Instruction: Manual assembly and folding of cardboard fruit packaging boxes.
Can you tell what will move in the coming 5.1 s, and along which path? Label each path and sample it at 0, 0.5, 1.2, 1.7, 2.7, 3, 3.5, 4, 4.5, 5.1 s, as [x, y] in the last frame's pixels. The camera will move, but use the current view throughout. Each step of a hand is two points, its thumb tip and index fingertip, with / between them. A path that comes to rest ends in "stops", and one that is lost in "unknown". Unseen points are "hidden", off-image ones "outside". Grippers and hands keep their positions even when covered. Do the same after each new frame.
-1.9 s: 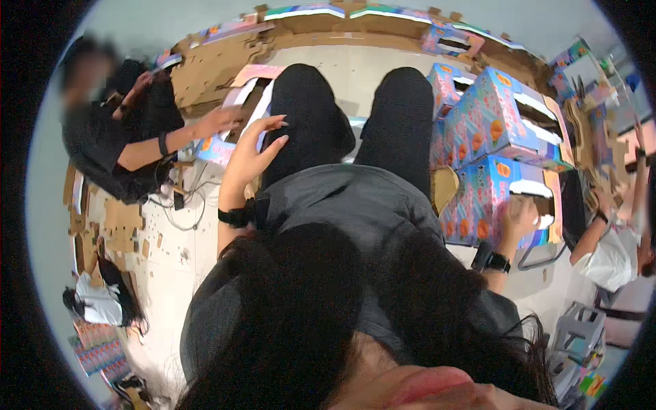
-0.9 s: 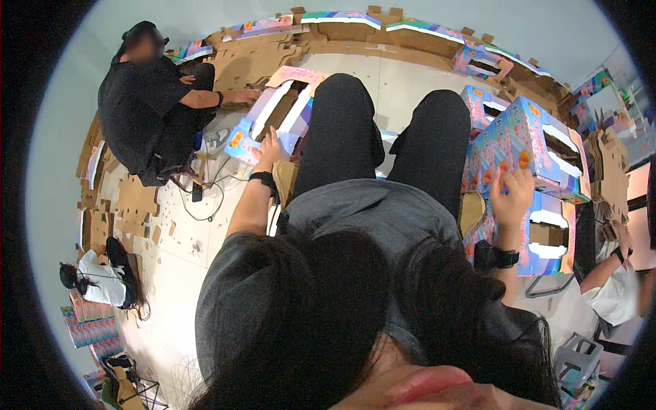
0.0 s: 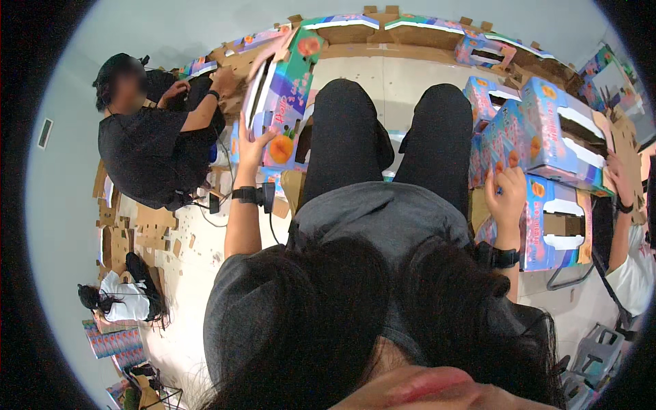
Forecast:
colorful peach-print cardboard box: [281, 97] [366, 65] [396, 84] [397, 88] [402, 97] [410, 97] [409, 104] [406, 114] [411, 107] [407, 111]
left hand: [274, 131]/[245, 112] [331, 151]/[308, 95] [361, 161]/[365, 116] [363, 158]/[370, 106] [409, 184]/[433, 163] [412, 201]/[434, 167] [392, 200]/[392, 202] [344, 131]/[329, 87] [350, 138]/[297, 96] outside
right hand: [492, 172]/[500, 188] [507, 172]/[510, 191] [475, 115]/[484, 101] [468, 116]/[467, 87] [469, 140]/[473, 113] [471, 148]/[475, 125] [513, 122]/[555, 89] [515, 148]/[559, 119] [516, 152]/[558, 136] [514, 164]/[563, 144]

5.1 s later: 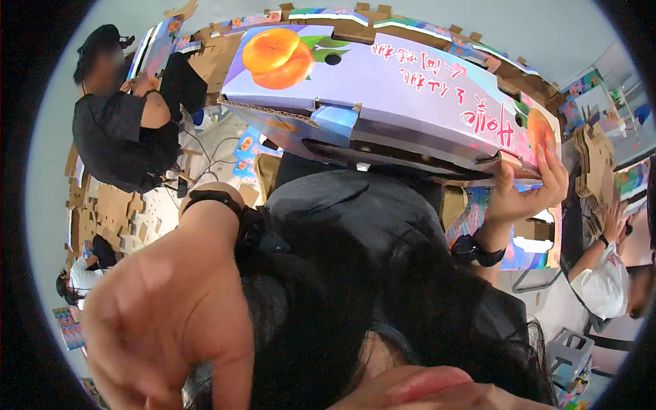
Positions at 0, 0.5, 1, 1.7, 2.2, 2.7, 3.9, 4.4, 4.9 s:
right hand: [495, 163]/[543, 149] [502, 163]/[546, 155] [504, 167]/[546, 157] [500, 170]/[546, 156] [499, 175]/[545, 157] [499, 175]/[546, 159] [499, 175]/[545, 160] [500, 175]/[546, 161] [495, 183]/[543, 164]

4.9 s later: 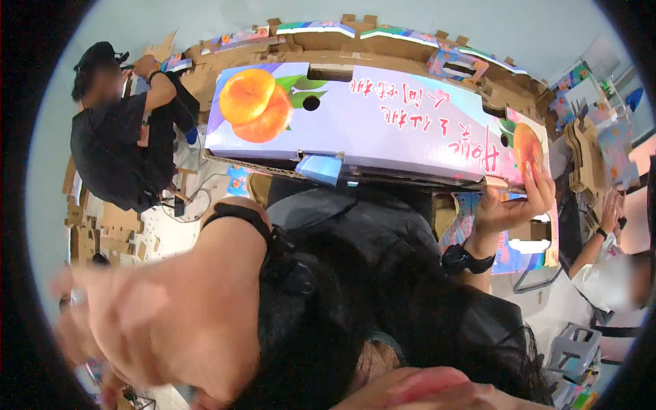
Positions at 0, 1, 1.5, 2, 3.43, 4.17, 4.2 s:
right hand: [481, 189]/[529, 166] [479, 183]/[529, 163] [483, 186]/[532, 166] [482, 184]/[531, 162] [481, 155]/[518, 114] [358, 144]/[399, 90] [355, 139]/[393, 86]

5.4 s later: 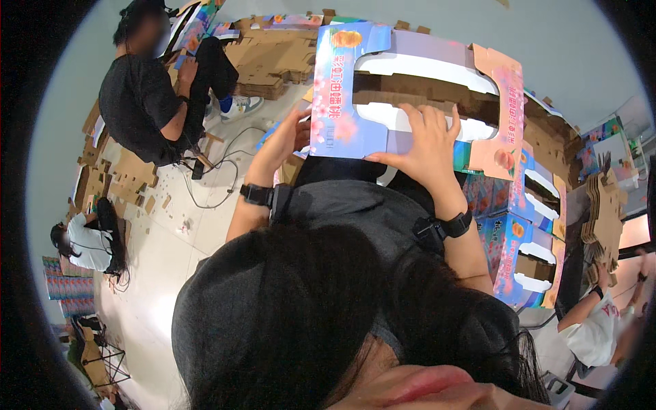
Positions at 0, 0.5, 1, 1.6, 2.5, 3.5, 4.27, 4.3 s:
colorful peach-print cardboard box: [418, 100] [415, 101] [418, 108] [415, 112] [406, 113] [414, 105] [517, 166] [530, 177]
left hand: [296, 108]/[315, 112] [298, 118]/[309, 115] [270, 101]/[280, 89] [318, 126]/[317, 115] [312, 100]/[305, 93] [302, 101]/[317, 101] [355, 185]/[361, 108] [355, 182]/[361, 107]
right hand: [372, 158]/[406, 107] [368, 169]/[400, 116] [370, 177]/[400, 130] [370, 176]/[399, 129] [382, 183]/[395, 131] [383, 185]/[398, 149] [495, 205]/[481, 187] [497, 206]/[484, 189]

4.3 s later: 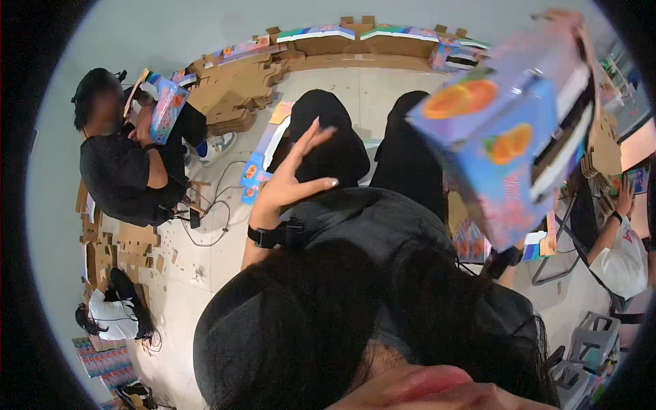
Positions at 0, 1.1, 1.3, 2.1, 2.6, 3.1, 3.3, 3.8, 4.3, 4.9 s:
colorful peach-print cardboard box: [512, 133] [531, 224] [530, 220] [526, 212] stops
left hand: [333, 196]/[319, 120] [350, 205]/[362, 185] [349, 205]/[361, 186] [352, 206]/[363, 188] [352, 206]/[361, 188] [352, 204]/[364, 186] [352, 201]/[364, 185] [351, 197]/[363, 182] stops
right hand: [487, 172]/[470, 159] [533, 233]/[523, 229] [536, 242]/[526, 239] [540, 252]/[532, 254] [563, 224]/[569, 232] [547, 214]/[564, 220] [538, 218]/[554, 226] [537, 217]/[554, 220] [571, 239]/[568, 229] [557, 226]/[564, 218]

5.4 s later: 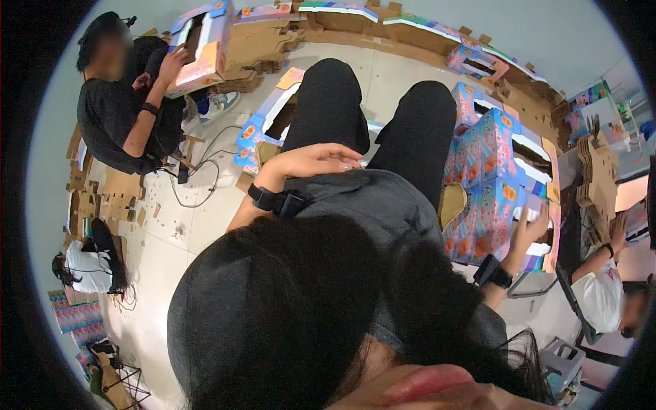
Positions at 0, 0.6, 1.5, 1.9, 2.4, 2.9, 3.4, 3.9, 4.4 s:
colorful peach-print cardboard box: [198, 47] [198, 47] [277, 96] [271, 86] [272, 20] [401, 57] [413, 90] [416, 99] [472, 113]
left hand: [347, 167]/[360, 159] [328, 151]/[343, 139] [289, 116]/[271, 123] [290, 93]/[268, 95] [273, 48]/[245, 39] [347, 113]/[335, 85] [342, 118]/[338, 103] [350, 128]/[361, 118] [382, 152]/[374, 86]
right hand: [525, 207]/[544, 202] [373, 157]/[376, 125] [381, 157]/[385, 147] [382, 157]/[386, 148] [389, 150]/[389, 136] [535, 165]/[558, 163] [506, 181]/[558, 106] [499, 209]/[534, 144] [546, 224]/[560, 178]

